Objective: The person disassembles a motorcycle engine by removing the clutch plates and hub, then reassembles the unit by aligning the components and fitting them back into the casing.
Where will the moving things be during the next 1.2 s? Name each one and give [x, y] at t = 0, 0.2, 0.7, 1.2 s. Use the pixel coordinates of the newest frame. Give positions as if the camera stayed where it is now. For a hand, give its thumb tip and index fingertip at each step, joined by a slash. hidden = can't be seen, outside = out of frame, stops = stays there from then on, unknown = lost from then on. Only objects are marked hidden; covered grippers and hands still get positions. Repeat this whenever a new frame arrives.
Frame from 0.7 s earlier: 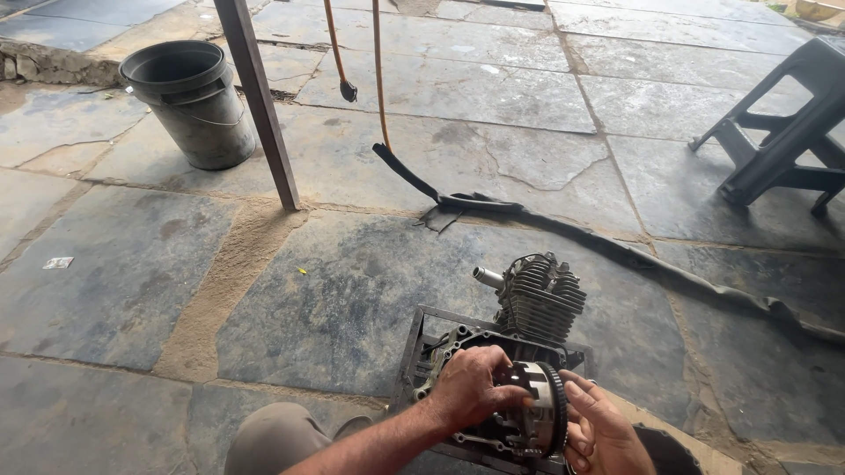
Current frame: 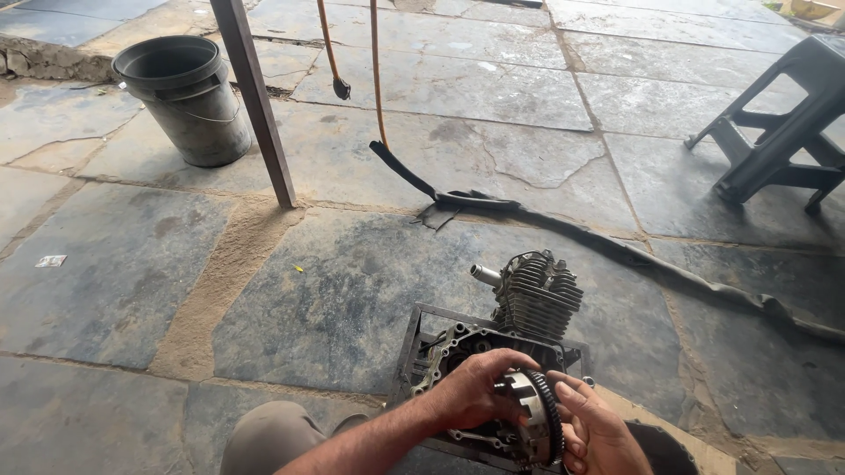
left hand: [525, 418]/[537, 367] [529, 412]/[522, 374] [532, 406]/[527, 346] [535, 399]/[524, 330]

